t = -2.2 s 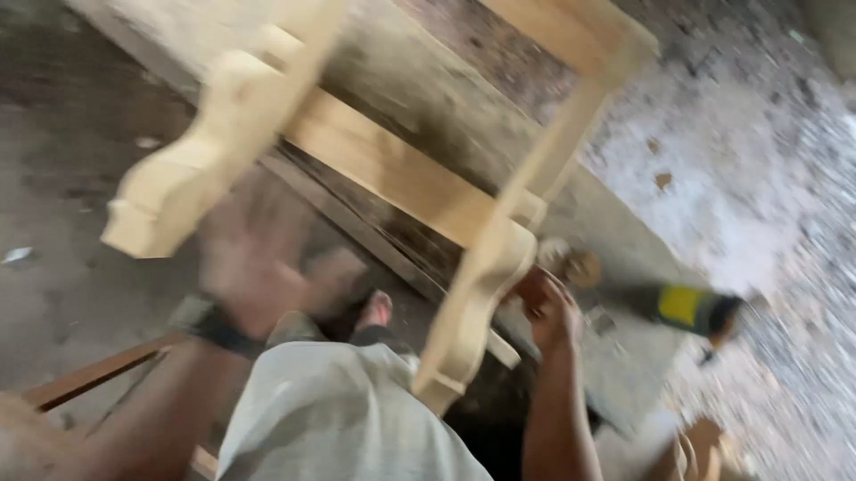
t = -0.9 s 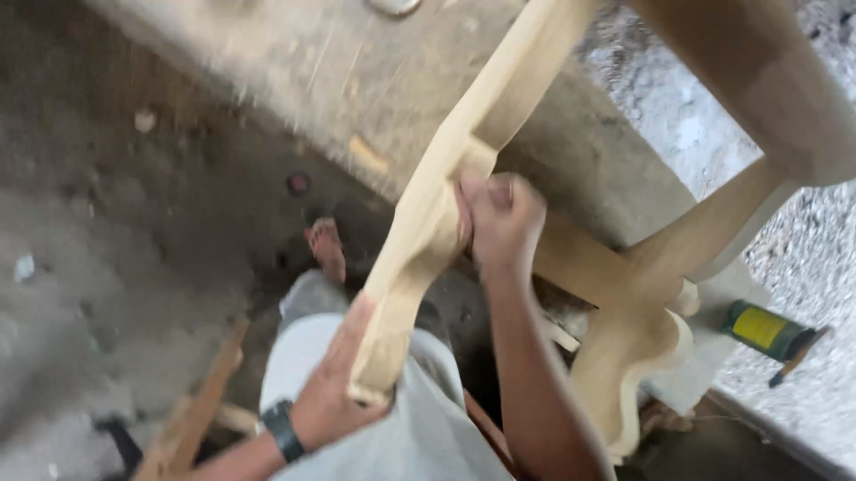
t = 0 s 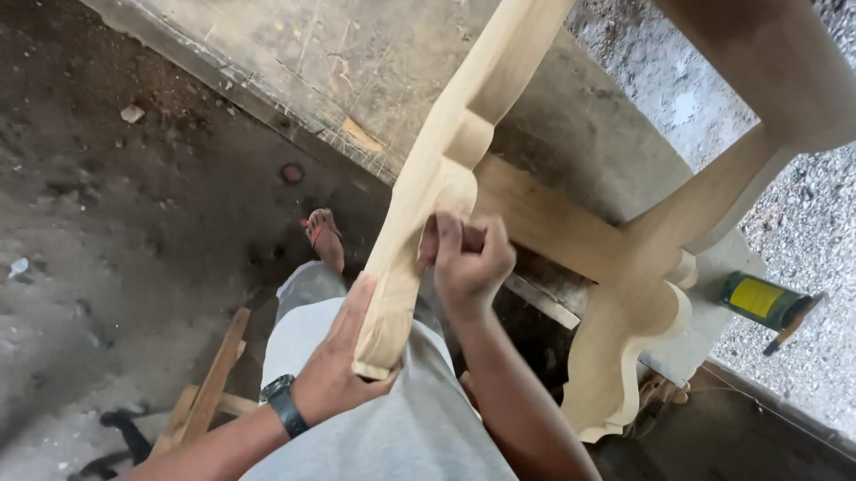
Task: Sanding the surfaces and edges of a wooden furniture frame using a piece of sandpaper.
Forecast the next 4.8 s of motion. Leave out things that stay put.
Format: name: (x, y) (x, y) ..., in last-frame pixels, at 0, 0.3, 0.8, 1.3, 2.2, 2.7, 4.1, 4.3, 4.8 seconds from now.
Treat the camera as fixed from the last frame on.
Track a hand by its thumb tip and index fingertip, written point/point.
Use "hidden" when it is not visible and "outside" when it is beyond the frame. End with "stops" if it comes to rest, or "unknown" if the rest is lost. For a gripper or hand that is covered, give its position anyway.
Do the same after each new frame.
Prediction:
carved wooden furniture frame: (555, 220) (565, 249) (554, 246) (571, 249) (577, 251) (600, 243) (559, 210) (566, 218) (598, 205)
reddish-brown piece of sandpaper: (432, 240) (449, 199) (437, 223) (465, 181) (464, 179) (530, 186) (447, 213) (484, 295) (443, 292)
left hand: (397, 369)/(368, 281) (386, 370)/(368, 265) (382, 372)/(367, 266) (385, 370)/(369, 266) (387, 369)/(369, 262) (394, 369)/(366, 266) (400, 371)/(366, 264) (383, 354)/(364, 261) (423, 289)/(438, 294)
right hand: (444, 206)/(461, 246) (455, 165)/(465, 199) (450, 177)/(461, 225) (463, 145)/(484, 180) (473, 147)/(473, 186) (548, 153)/(545, 165) (433, 255)/(431, 226) (495, 284)/(484, 278) (453, 286)/(458, 281)

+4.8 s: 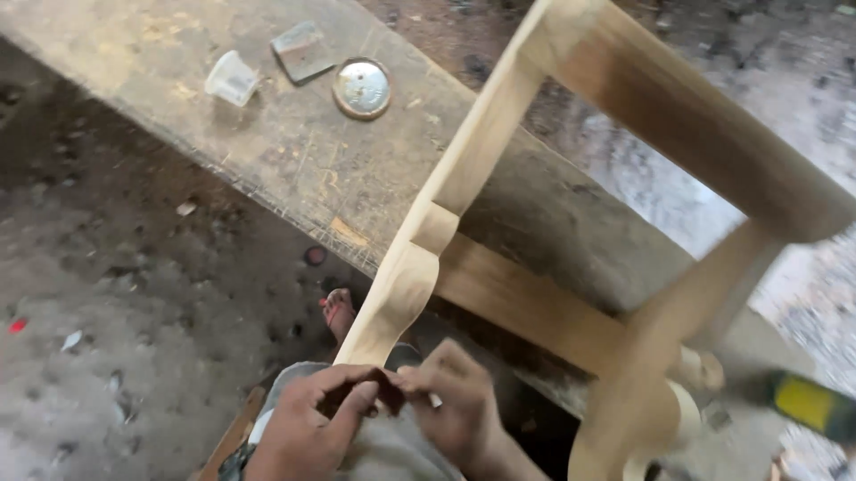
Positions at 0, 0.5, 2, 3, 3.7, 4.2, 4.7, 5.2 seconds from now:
carved wooden furniture frame: (535, 305) (535, 305) (477, 327) (477, 332) (485, 333) (480, 325) (485, 323) (487, 321)
reddish-brown piece of sandpaper: (391, 387) (428, 362) (422, 243) (464, 256) (458, 251) (446, 196) (476, 201) (451, 192)
left hand: (373, 384)/(391, 388) (417, 381)/(415, 354) (381, 369)/(355, 352) (381, 377)/(352, 355) (378, 377)/(350, 367) (379, 374)/(352, 357) stops
right hand: (398, 382)/(400, 379) (419, 377)/(427, 374) (396, 233)/(427, 243) (437, 258)/(455, 256) (420, 250)/(433, 249) (424, 196)/(443, 203) (435, 195)/(450, 199) (429, 191)/(434, 192)

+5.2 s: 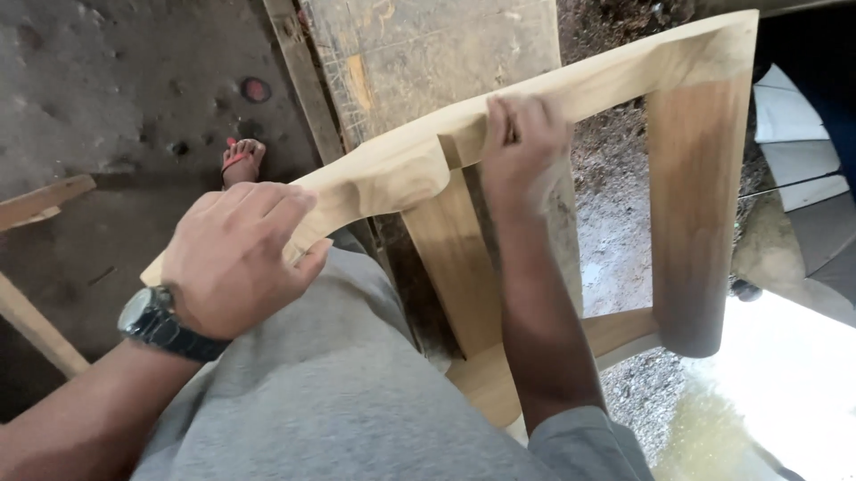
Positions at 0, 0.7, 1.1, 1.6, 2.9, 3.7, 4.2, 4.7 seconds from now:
carved wooden furniture frame: (457, 261) (444, 268) (422, 268) (459, 306) (460, 311) (459, 306) (429, 278) (442, 324)
reddish-brown piece of sandpaper: (510, 126) (579, 75) (524, 95) (418, 147) (435, 152) (435, 144) (447, 153) (369, 195)
left hand: (321, 244)/(302, 208) (325, 267)/(314, 213) (266, 271)/(317, 190) (229, 297)/(286, 188) (230, 300)/(291, 184) (231, 298)/(290, 181) (219, 307)/(282, 183) (345, 226)/(373, 177)
right hand: (493, 107)/(493, 113) (544, 70)/(558, 101) (532, 83)/(543, 94) (414, 162)/(407, 147) (432, 166)/(413, 151) (430, 152)/(416, 138) (453, 155)/(447, 135) (357, 208)/(399, 184)

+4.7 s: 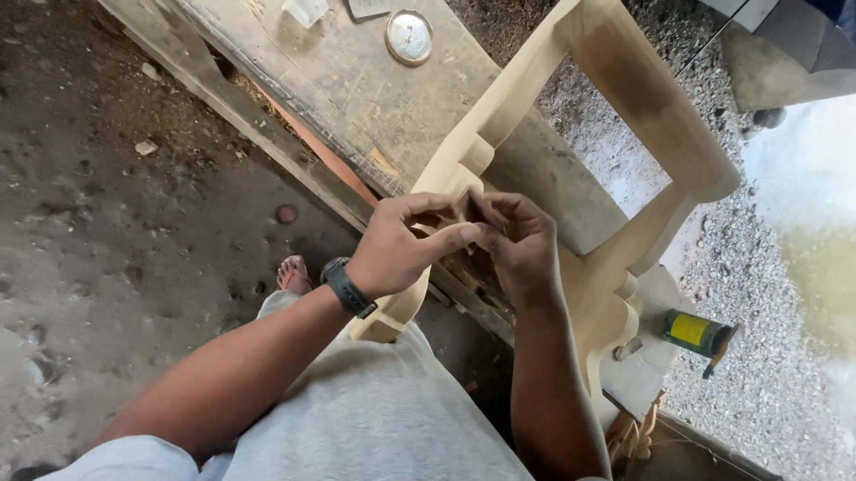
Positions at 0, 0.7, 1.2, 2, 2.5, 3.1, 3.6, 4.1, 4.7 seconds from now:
reddish-brown piece of sandpaper: (468, 211) (446, 256) (452, 266) (459, 275) (457, 272) (448, 254) (446, 267) (431, 287) (494, 188)
left hand: (474, 229)/(463, 203) (440, 255)/(438, 239) (454, 281)/(442, 251) (441, 276)/(436, 259) (448, 272)/(439, 268) (447, 262)/(446, 265) (442, 258)/(446, 261) (434, 273)/(432, 266) (427, 335)/(394, 239)
right hand: (465, 222)/(476, 198) (462, 248)/(456, 263) (463, 272)/(477, 284) (448, 277)/(470, 294) (457, 268)/(462, 263) (450, 294)/(451, 252) (451, 274)/(448, 274) (434, 284)/(427, 285) (485, 207)/(481, 191)

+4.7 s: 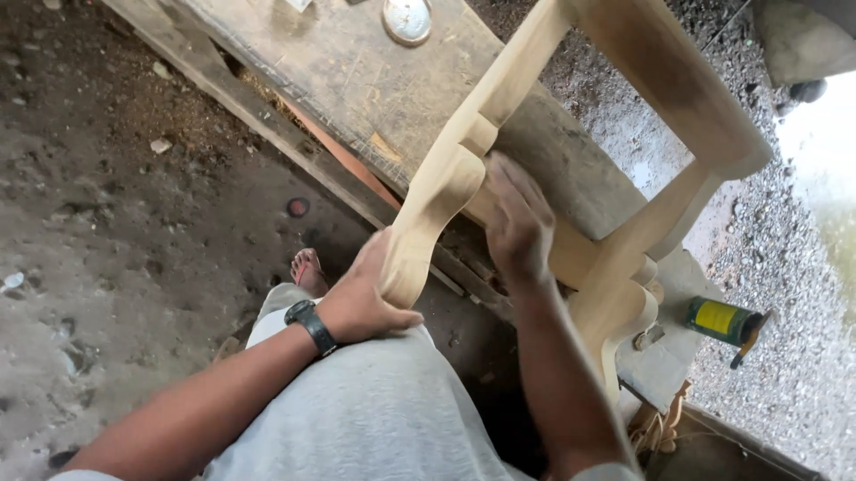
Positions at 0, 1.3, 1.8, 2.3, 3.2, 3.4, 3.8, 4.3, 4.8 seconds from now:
carved wooden furniture frame: (555, 240) (528, 230) (526, 237) (540, 237) (549, 245) (549, 243) (536, 243) (524, 252) (537, 253)
reddish-brown piece of sandpaper: (492, 167) (410, 266) (424, 261) (430, 265) (442, 260) (433, 283) (428, 268) (419, 279) (438, 221)
left hand: (426, 322)/(392, 225) (408, 316)/(391, 233) (408, 317)/(391, 236) (408, 320)/(394, 236) (415, 330)/(404, 236) (417, 331)/(407, 235) (410, 329)/(398, 240) (402, 327)/(390, 241) (397, 328)/(388, 241)
right hand: (483, 187)/(479, 171) (423, 274)/(413, 286) (427, 270)/(412, 259) (434, 287)/(426, 267) (430, 288)/(433, 256) (419, 307)/(421, 273) (449, 307)/(420, 270) (432, 285)/(412, 295) (435, 237)/(427, 223)

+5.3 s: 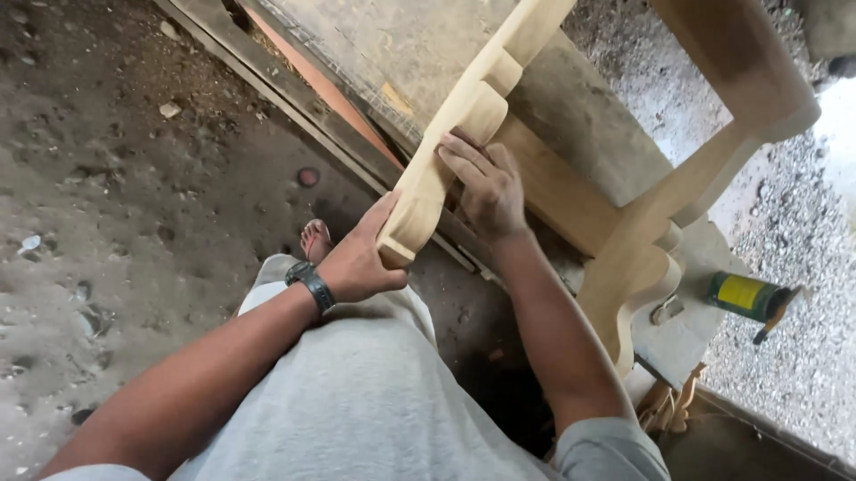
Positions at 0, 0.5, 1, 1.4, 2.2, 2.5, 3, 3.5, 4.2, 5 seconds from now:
carved wooden furniture frame: (562, 194) (554, 177) (565, 165) (563, 159) (564, 155) (561, 160) (571, 160) (572, 162) (604, 168) (577, 147)
reddish-brown piece of sandpaper: (455, 143) (433, 179) (447, 154) (433, 191) (449, 165) (439, 184) (503, 221) (515, 238) (526, 88) (614, 62)
left hand: (407, 276)/(397, 190) (405, 276)/(400, 191) (407, 273)/(402, 184) (408, 271)/(403, 185) (407, 270)/(403, 183) (407, 268)/(402, 184) (428, 249)/(402, 188) (472, 166)/(430, 96) (456, 199)/(427, 155) (453, 199)/(427, 154)
right hand: (458, 168)/(436, 160) (445, 194)/(426, 177) (462, 168)/(439, 156) (450, 206)/(430, 188) (456, 188)/(441, 175) (452, 192)/(438, 184) (531, 243)/(512, 229) (521, 238)/(522, 241) (530, 91)/(507, 87) (615, 80)/(605, 79)

